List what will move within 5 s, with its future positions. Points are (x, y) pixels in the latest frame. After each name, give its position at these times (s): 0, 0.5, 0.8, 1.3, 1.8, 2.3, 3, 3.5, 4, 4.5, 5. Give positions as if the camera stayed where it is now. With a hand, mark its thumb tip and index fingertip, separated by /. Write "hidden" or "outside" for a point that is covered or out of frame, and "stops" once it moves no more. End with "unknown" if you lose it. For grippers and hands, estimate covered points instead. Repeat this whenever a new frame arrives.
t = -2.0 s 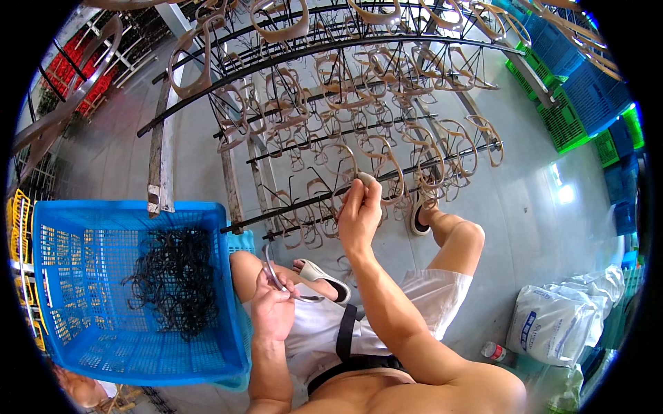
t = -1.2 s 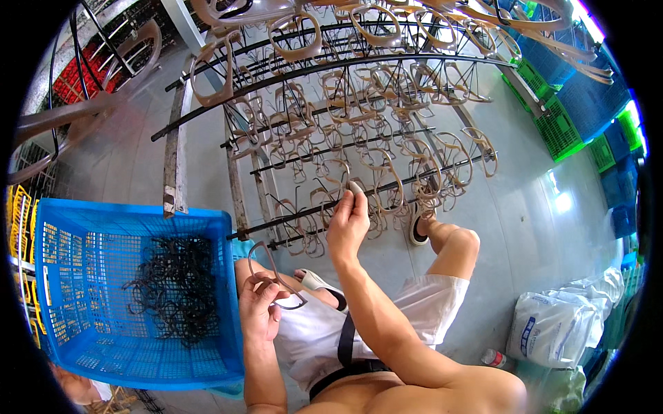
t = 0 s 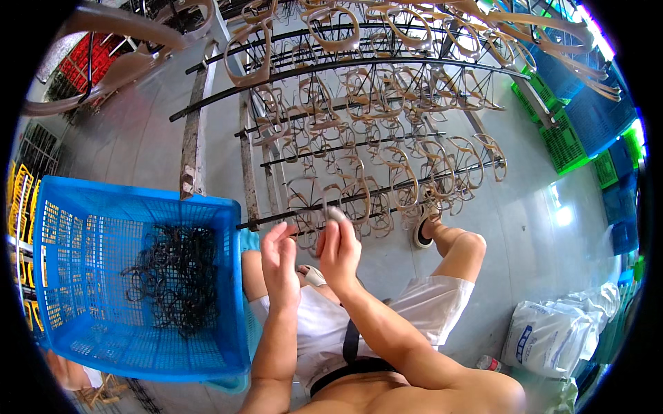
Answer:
tan eyeglass frame: (297, 234) (304, 217) (301, 216) (300, 217) (304, 215) hidden hidden hidden hidden hidden hidden
tan eyeglass frame: (328, 207) (322, 191) (323, 188) (312, 188) (316, 187) (314, 183) hidden hidden hidden hidden hidden
left hand: (294, 240)/(284, 224) (303, 216)/(293, 208) (303, 215)/(296, 210) (299, 214)/(298, 213) (300, 214)/(297, 213) (301, 212)/(300, 213) (296, 178)/(301, 189) (300, 172)/(302, 187) (297, 175)/(299, 188) (301, 174)/(302, 184) (277, 184)/(282, 190)
right hand: (327, 226)/(325, 214) (325, 201)/(324, 192) (328, 198)/(324, 190) (319, 201)/(319, 190) (321, 200)/(317, 192) (319, 199)/(319, 186) (321, 199)/(321, 185) (324, 196)/(325, 182) (324, 200)/(322, 187) (327, 200)/(327, 184) (357, 239)/(357, 213)

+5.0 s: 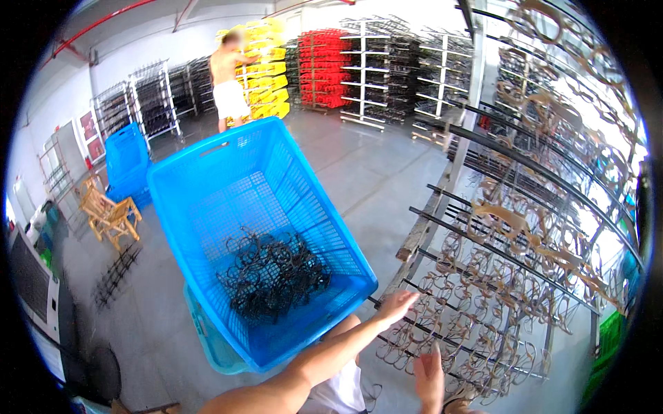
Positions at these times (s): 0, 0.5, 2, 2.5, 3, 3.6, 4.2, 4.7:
wheeled metal rack of eyeglass frames: (513, 212) (513, 212) (516, 213) (515, 215) (507, 217) (491, 243) (468, 284) (468, 284)
dark eyeglass frame: (375, 396) (375, 396) (375, 396) (375, 396) (375, 396) (375, 396) (375, 396) (359, 399)
left hand: (416, 295)/(413, 301) (350, 229)/(351, 234) (411, 262)/(405, 255) (420, 265)/(414, 254) (423, 231)/(415, 244) (416, 176)/(409, 180) (381, 194)/(368, 188) (361, 397)/(359, 389)
right hand: (425, 366)/(439, 351) (585, 367)/(594, 357) (591, 348)/(595, 341) (590, 351)/(597, 341) (585, 349)/(599, 343) (581, 302)/(591, 288) (567, 334)/(575, 337) (422, 370)/(430, 362)

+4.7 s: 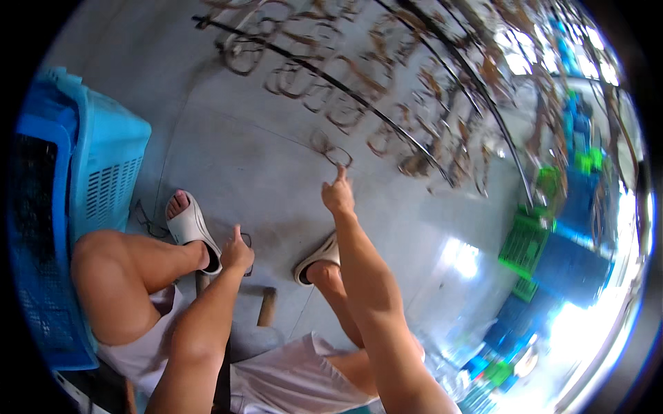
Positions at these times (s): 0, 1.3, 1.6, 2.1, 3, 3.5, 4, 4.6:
dark eyeglass frame: (247, 254) (26, 261) hidden hidden hidden hidden hidden hidden
left hand: (248, 247)/(242, 231) (35, 241)/(30, 231) (62, 248)/(58, 235) unknown
right hand: (329, 185)/(340, 169) (538, 291)/(543, 286) (607, 264)/(615, 266) (599, 217)/(599, 212) unknown

